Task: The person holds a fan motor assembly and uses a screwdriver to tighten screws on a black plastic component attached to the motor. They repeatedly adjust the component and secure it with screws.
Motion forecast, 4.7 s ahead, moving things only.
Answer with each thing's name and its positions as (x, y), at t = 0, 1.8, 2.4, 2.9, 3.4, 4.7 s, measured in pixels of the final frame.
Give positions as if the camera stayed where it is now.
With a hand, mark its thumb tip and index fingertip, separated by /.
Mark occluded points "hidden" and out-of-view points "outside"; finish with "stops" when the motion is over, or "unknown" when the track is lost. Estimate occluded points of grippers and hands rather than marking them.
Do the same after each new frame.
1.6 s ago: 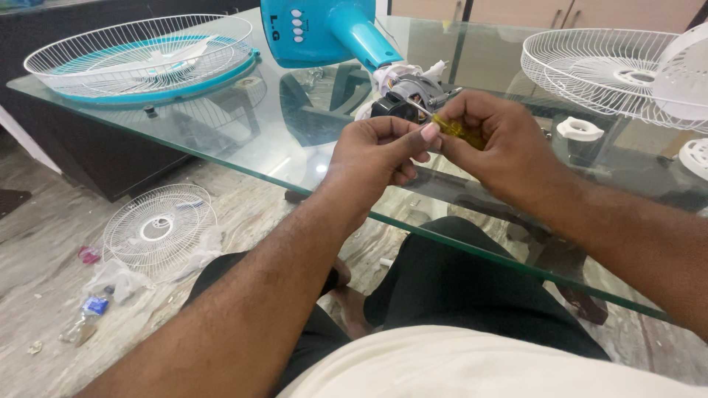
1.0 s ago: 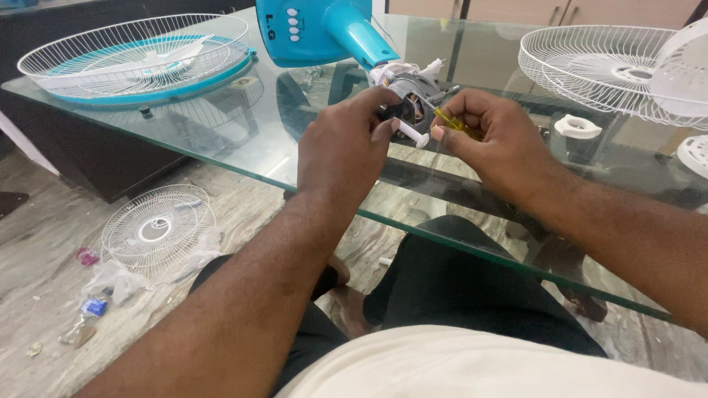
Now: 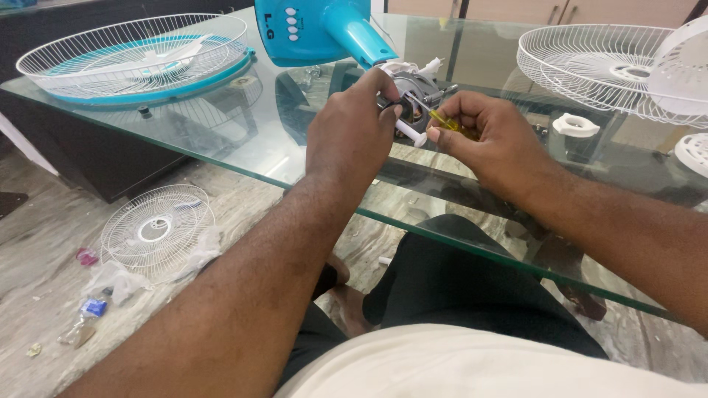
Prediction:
yellow-handled screwdriver: (440, 118) (441, 117) (443, 120) (460, 106) (470, 118) (681, 124)
right hand: (430, 137)/(433, 132) (433, 137)/(435, 131) (433, 137)/(436, 131) (451, 120)/(454, 123) (466, 148)/(472, 144) (655, 160)/(672, 145)

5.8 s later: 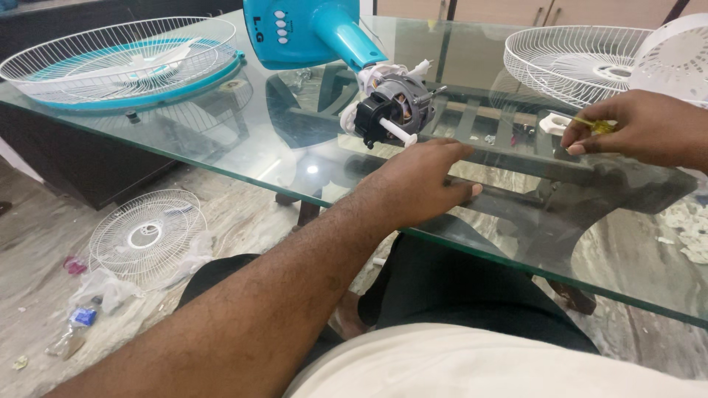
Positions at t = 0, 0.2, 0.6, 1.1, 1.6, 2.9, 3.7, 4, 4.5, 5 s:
yellow-handled screwdriver: (586, 124) (595, 117) (593, 119) (608, 110) (587, 124) (510, 134) (509, 141) (510, 141) (506, 144) (509, 134)
small metal washer: hidden hidden (571, 149) (571, 149) hidden hidden hidden (485, 160) hidden hidden
left hand: (477, 190)/(466, 150) (477, 190)/(466, 151) (478, 190)/(467, 153) (459, 175)/(455, 158) (451, 173)/(457, 141) (475, 169)/(470, 147) (468, 171)/(469, 165) (461, 167)/(462, 166) (456, 164)/(454, 161) (468, 164)/(469, 165)
right hand: (570, 152)/(571, 146) (575, 145)/(576, 142) (576, 144)/(580, 140) (579, 137)/(585, 129) (571, 151)/(574, 145) (490, 160)/(486, 152) (491, 169)/(489, 160) (493, 170)/(487, 156) (493, 167)/(490, 161) (491, 158)/(495, 155)

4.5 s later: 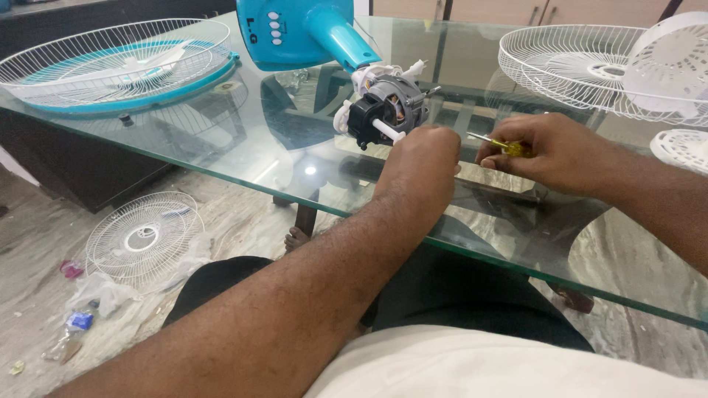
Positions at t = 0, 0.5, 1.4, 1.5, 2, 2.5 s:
yellow-handled screwdriver: (501, 145) (504, 135) (496, 144) (496, 142) (510, 134) (514, 127)
long metal screw: (472, 163) (474, 164) (469, 161) (471, 161) (471, 149) (466, 131)
left hand: (451, 165)/(450, 162) (463, 165)/(464, 166) (466, 164)/(463, 166) (466, 164)/(463, 167) (479, 150)/(475, 150) (490, 140)/(477, 128)
right hand: (488, 168)/(485, 162) (486, 159)/(490, 155) (480, 168)/(484, 162) (483, 168)/(482, 160) (493, 161)/(487, 153) (495, 153)/(492, 147)

